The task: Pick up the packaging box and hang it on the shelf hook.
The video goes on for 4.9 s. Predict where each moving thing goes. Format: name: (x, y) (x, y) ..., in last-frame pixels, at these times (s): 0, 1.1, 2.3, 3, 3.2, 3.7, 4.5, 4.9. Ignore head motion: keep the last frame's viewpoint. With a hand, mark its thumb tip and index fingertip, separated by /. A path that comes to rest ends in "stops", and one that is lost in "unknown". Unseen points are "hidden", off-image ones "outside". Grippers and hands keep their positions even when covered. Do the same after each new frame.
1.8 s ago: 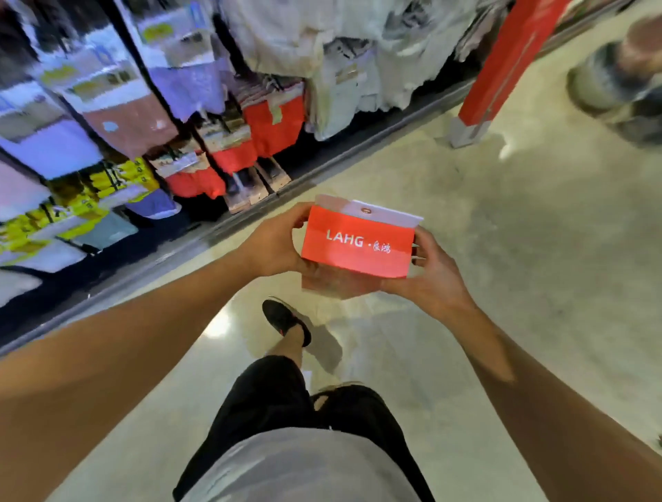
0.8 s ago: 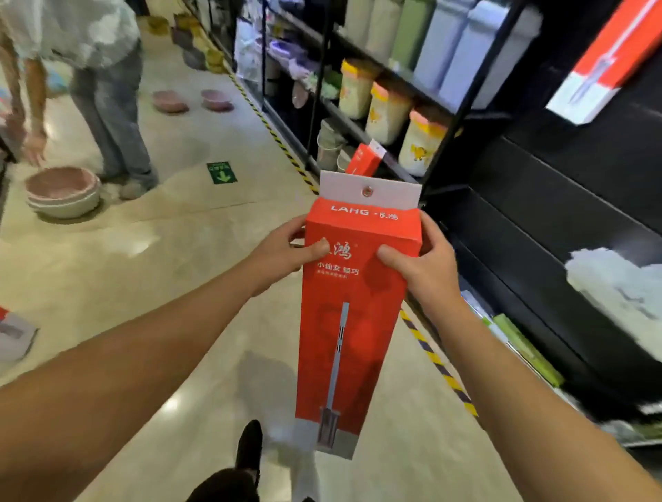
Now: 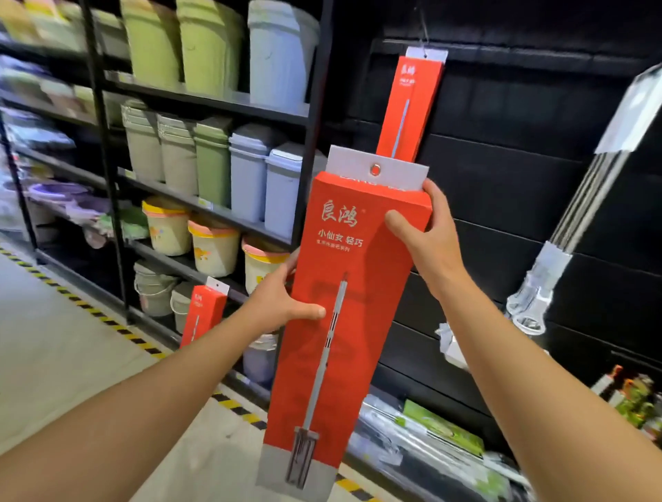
tall red mop box: (333, 326) (375, 178) (405, 128) (407, 140) (408, 142) (412, 146) (408, 151) (416, 151)
left hand: (321, 314)/(312, 254) (348, 141)/(350, 107) (385, 97)/(386, 69) (389, 106)/(389, 83) (391, 107)/(390, 85) (397, 109)/(395, 91) (395, 112)/(385, 88) (383, 150)/(382, 124)
right hand: (386, 210)/(420, 176) (373, 85)/(387, 59) (407, 41)/(421, 24) (412, 53)/(428, 39) (415, 53)/(434, 37) (423, 61)/(444, 44) (412, 92)/(419, 72) (397, 146)/(408, 126)

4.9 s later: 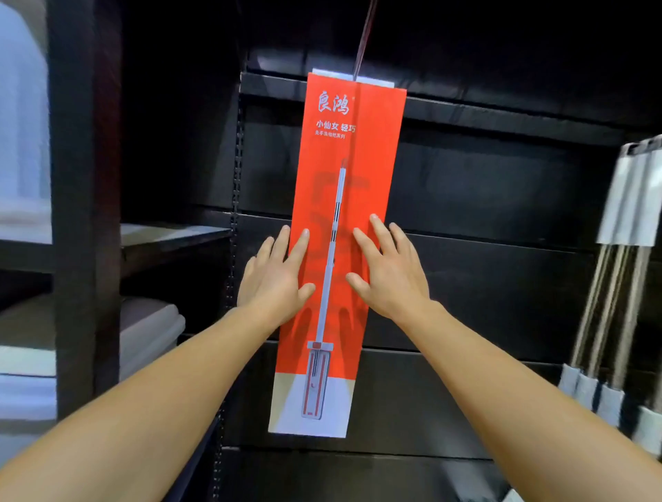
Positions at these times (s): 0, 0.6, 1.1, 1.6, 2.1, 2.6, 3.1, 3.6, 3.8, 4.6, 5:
tall red mop box: (336, 248) (313, 354) stops
left hand: (314, 280)/(301, 226) outside/(251, 496) unknown
right hand: (348, 271)/(359, 227) outside unknown

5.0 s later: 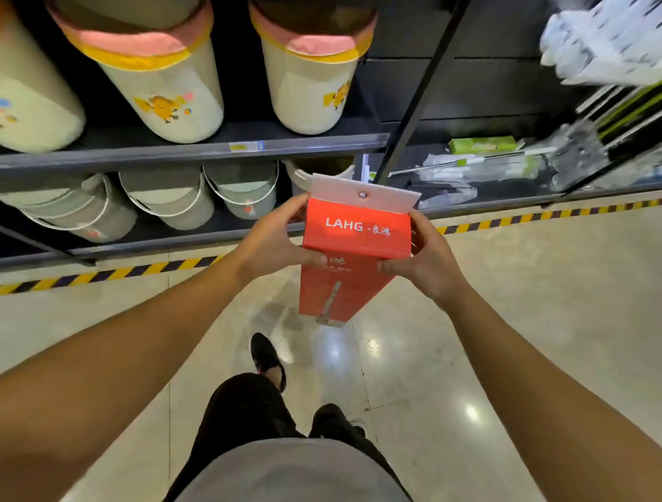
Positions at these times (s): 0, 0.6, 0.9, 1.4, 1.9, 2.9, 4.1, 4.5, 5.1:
tall red mop box: (350, 257) (636, 249) outside outside outside hidden outside outside outside
left hand: (329, 263)/(325, 199) outside outside outside outside unknown
right hand: (375, 269)/(391, 213) outside unknown

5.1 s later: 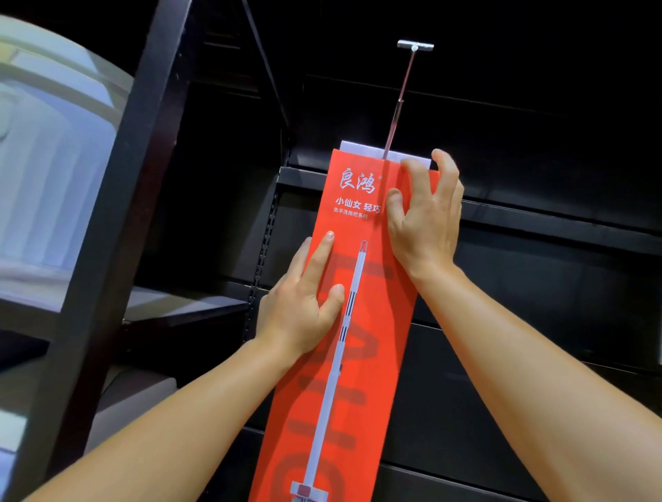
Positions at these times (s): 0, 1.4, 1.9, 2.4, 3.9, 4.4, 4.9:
tall red mop box: (350, 326) outside stops

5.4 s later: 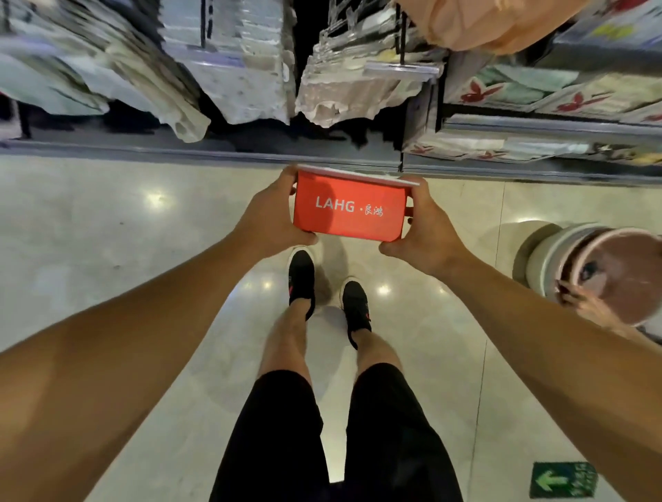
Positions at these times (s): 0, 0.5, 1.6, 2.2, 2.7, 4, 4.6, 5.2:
tall red mop box: (350, 206) (258, 295) outside hidden hidden hidden hidden hidden
left hand: (319, 242)/(305, 174) (243, 465)/(153, 406) unknown
right hand: (380, 248)/(394, 183) (315, 404)/(265, 317) unknown

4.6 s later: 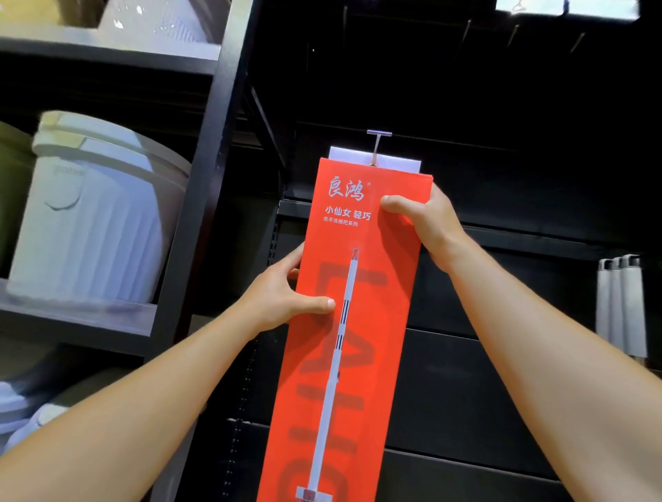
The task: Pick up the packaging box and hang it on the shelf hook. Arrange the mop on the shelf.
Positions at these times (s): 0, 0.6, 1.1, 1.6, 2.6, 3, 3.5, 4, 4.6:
tall red mop box: (346, 331) (343, 340) (349, 349) (353, 355) (349, 357) (349, 358) (347, 356) (347, 381) (347, 381)
left hand: (337, 304)/(328, 244) (334, 308)/(319, 255) (339, 316)/(318, 268) (341, 318)/(310, 264) (330, 426)/(300, 370) (327, 432)/(300, 380) (328, 432)/(304, 351) (322, 424)/(316, 355) outside
right hand: (382, 198)/(392, 183) (375, 211)/(403, 191) (377, 256)/(403, 236) (381, 256)/(411, 234) (361, 393)/(384, 368) (359, 414)/(377, 393) (358, 408)/(391, 353) (367, 441)/(392, 362) outside

